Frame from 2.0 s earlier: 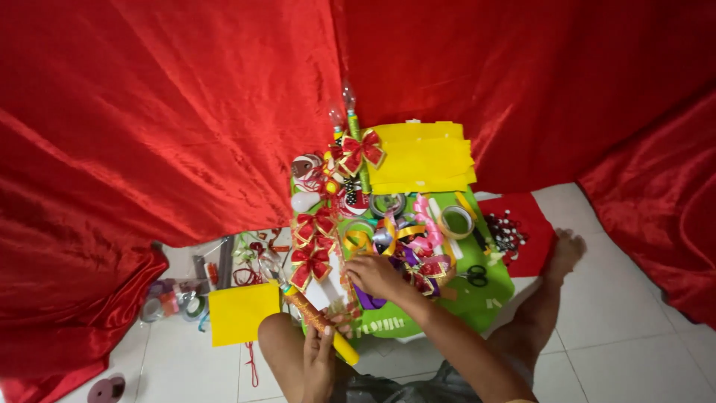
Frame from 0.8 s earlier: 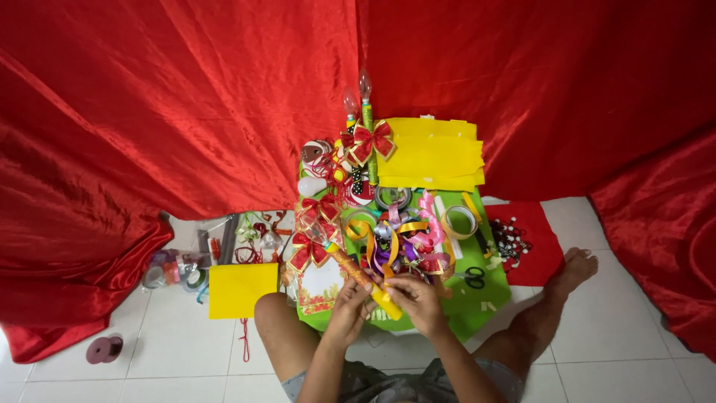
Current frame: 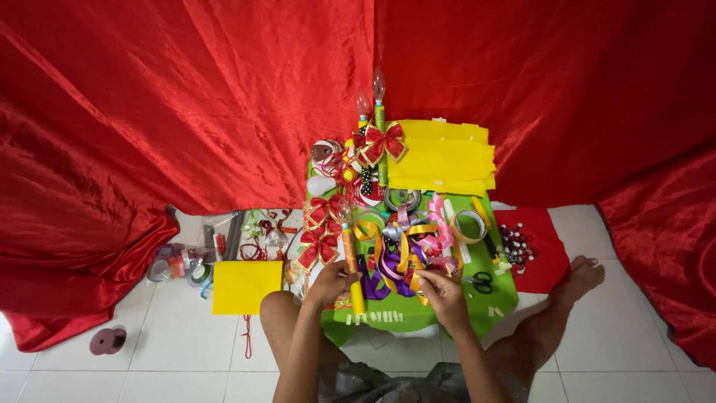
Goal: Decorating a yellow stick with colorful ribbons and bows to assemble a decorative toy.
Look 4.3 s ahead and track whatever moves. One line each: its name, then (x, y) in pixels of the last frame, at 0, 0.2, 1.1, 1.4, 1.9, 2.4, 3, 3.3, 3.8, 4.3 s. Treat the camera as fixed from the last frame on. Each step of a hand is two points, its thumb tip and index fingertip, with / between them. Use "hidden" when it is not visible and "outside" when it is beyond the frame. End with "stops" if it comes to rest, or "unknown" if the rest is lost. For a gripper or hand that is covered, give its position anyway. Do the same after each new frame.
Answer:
golden yellow ribbon strip: (414, 273) (412, 273) (392, 289) (391, 291) (404, 285) (389, 294) (378, 281) (357, 273) (358, 295) (344, 223)
purple ribbon strip: (392, 266) (392, 266) (392, 266) (392, 266) (392, 266) (392, 266) (392, 266) (392, 266) (392, 266) (407, 259)
left hand: (358, 276)/(351, 280) (361, 275)/(357, 273) (390, 310)/(388, 299) (379, 310)/(380, 309) (382, 318)/(379, 311) (370, 313)/(368, 307) (306, 294)/(304, 289) (345, 278)/(342, 275) (361, 250)/(362, 246) (340, 225)/(340, 225)
right hand: (420, 284)/(416, 272) (419, 285)/(414, 272) (403, 308)/(393, 291) (394, 317)/(387, 298) (395, 316)/(386, 301) (409, 300)/(405, 291) (428, 282)/(428, 272) (371, 276)/(368, 264) (412, 254)/(409, 247) (431, 254)/(428, 250)

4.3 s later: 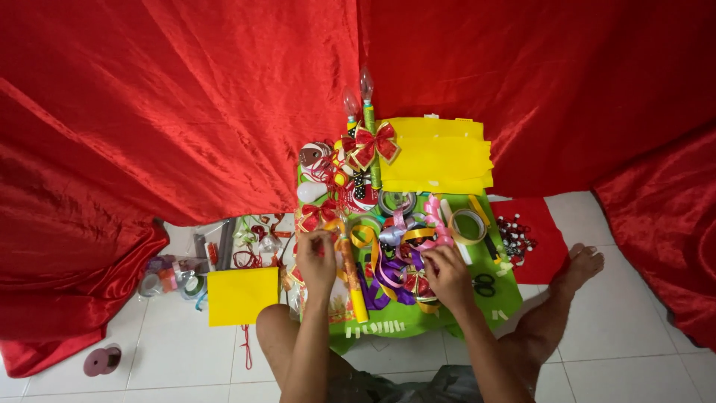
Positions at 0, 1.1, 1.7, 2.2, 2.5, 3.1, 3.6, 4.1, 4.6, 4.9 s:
golden yellow ribbon strip: (333, 233) hidden (341, 270) stops
purple ribbon strip: (401, 266) (406, 241) (480, 237) (517, 329) (411, 312) (394, 288) (325, 299) (330, 315) (345, 314) (351, 315)
left hand: (329, 235)/(329, 236) (383, 259)/(386, 252) (401, 246)/(408, 233) (346, 262)/(336, 238) (405, 319)/(395, 291) (406, 296)/(392, 280) (320, 310)/(321, 302) (326, 324)/(323, 325) (342, 323)/(342, 322) (347, 324)/(346, 321)
right hand: (426, 259)/(423, 254) (435, 209)/(431, 201) (589, 280)/(597, 281) (594, 316)/(625, 287) (428, 309)/(428, 298) (398, 268)/(388, 251) (395, 319)/(392, 312) (401, 337)/(400, 325) (403, 336)/(398, 327) (407, 332)/(405, 327)

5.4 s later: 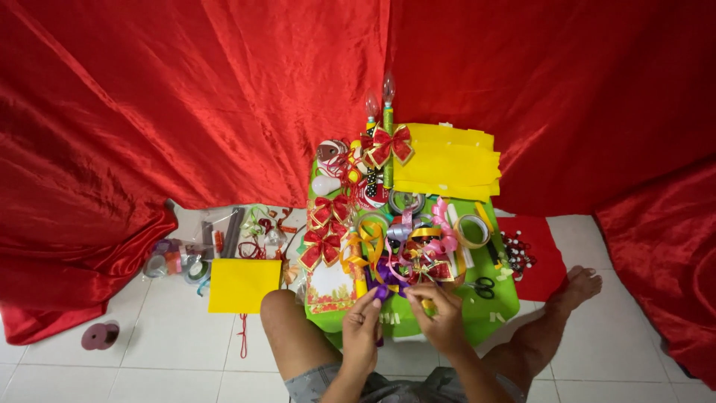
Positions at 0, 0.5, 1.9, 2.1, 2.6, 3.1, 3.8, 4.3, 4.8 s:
golden yellow ribbon strip: (352, 255) (352, 255) (352, 255) (352, 255) (352, 255) (352, 255) (352, 255) (375, 232) (389, 235)
purple ribbon strip: (380, 296) (388, 296) (385, 296) (384, 296) (385, 301) (403, 317) (438, 320) (461, 311) (459, 312)
small piece of double-sided tape: (394, 289) (392, 284) (385, 286) (386, 285) (401, 290) (414, 293) (462, 290) (481, 285) (481, 284)
left hand: (377, 305)/(381, 292) (387, 309)/(389, 292) (386, 307)/(387, 292) (387, 307)/(386, 287) (393, 314)/(389, 283) (411, 326)/(401, 292) (385, 273)/(384, 268) (368, 236)/(363, 228) (384, 237)/(381, 208)
right hand: (409, 297)/(409, 291) (395, 289)/(397, 283) (393, 299)/(390, 284) (391, 300)/(390, 285) (390, 314)/(393, 280) (406, 312)/(401, 308) (462, 306)/(453, 300) (477, 302)/(476, 298) (479, 300)/(476, 299)

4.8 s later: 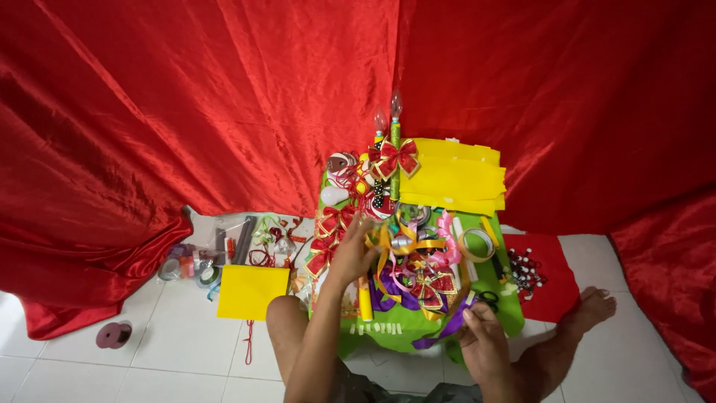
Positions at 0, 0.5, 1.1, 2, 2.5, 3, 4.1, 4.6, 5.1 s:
yellow stick with bulb tip and orange wrapping: (364, 285) (360, 269) (354, 274) (384, 314) (387, 316) (385, 312) (385, 308) (378, 306) (354, 291)
purple ribbon strip: (450, 326) (452, 339) (446, 336) (417, 328) (417, 330) (415, 326) (411, 325) (409, 327) (409, 336)
small piece of double-sided tape: (470, 298) (471, 304) (468, 303) (405, 284) (401, 283) (405, 283) (397, 284) (396, 287) (400, 301)
left hand: (379, 249)/(377, 221) (369, 276)/(352, 267) (355, 278)/(359, 266) (393, 332)/(392, 302) (393, 333)/(389, 305) (390, 330)/(389, 303) (382, 323)/(391, 307) (376, 319)/(386, 303) (358, 302)/(365, 287)
right hand: (470, 315)/(468, 313) (473, 321)/(471, 316) (468, 319)/(469, 315) (414, 295)/(414, 289) (408, 294)/(409, 287) (415, 293)/(416, 288) (407, 295)/(408, 289) (404, 297)/(405, 292) (410, 310)/(409, 309)

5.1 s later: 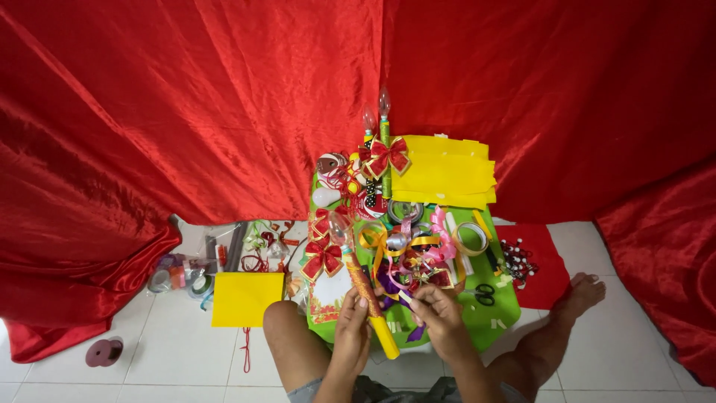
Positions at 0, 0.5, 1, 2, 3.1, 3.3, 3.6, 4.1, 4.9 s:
yellow stick with bulb tip and orange wrapping: (364, 290) (372, 295) (390, 304) (394, 307) (351, 304) (356, 301) (351, 299) (357, 310) (361, 329)
purple ribbon strip: (416, 331) (415, 333) (418, 326) (414, 321) (469, 341) (495, 335) (507, 334) (449, 316) (389, 331)
small piece of double-sided tape: (405, 297) (404, 297) (401, 285) (400, 284) (474, 296) (506, 285) hidden hidden hidden
left hand: (363, 301)/(369, 285) (374, 311)/(378, 292) (392, 325)/(389, 303) (397, 327)/(393, 306) (353, 315)/(353, 302) (359, 315)/(358, 301) (355, 314)/(354, 300) (357, 319)/(361, 306) (385, 345)/(375, 325)
right hand: (416, 305)/(415, 304) (414, 306)/(414, 305) (412, 293)/(413, 290) (407, 288)/(407, 282) (483, 303)/(480, 300) (507, 291)/(511, 290) (516, 288)/(518, 289) (453, 321)/(450, 312) (395, 328)/(392, 326)

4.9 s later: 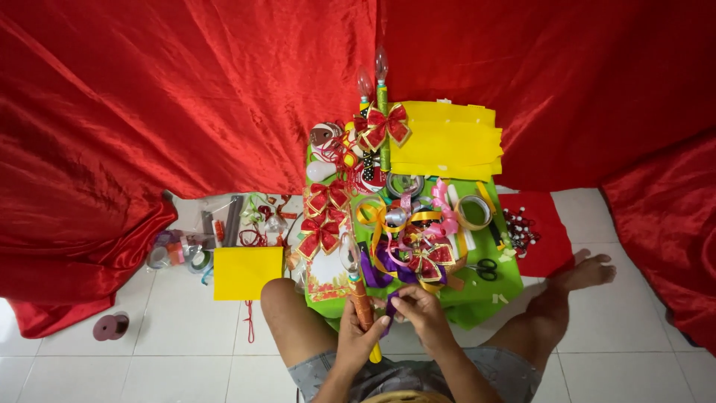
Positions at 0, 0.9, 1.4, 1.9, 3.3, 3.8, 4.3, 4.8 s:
yellow stick with bulb tip and orange wrapping: (361, 305) (334, 302) (332, 301) (334, 303) (363, 310) stops
purple ribbon strip: (390, 307) (362, 300) (360, 299) (361, 299) (388, 308) (387, 301) (395, 303) (396, 310)
left hand: (386, 320)/(376, 300) (359, 308)/(347, 299) (357, 308)/(345, 299) (358, 308)/(347, 299) (387, 317)/(376, 305) (391, 317)/(381, 298) stops
right hand: (396, 304)/(394, 301) (405, 314)/(403, 300) (407, 305)/(405, 300) (410, 298)/(407, 291) (396, 308)/(393, 294) (393, 326)/(390, 288) (407, 312)/(409, 284) (398, 307)/(391, 301)

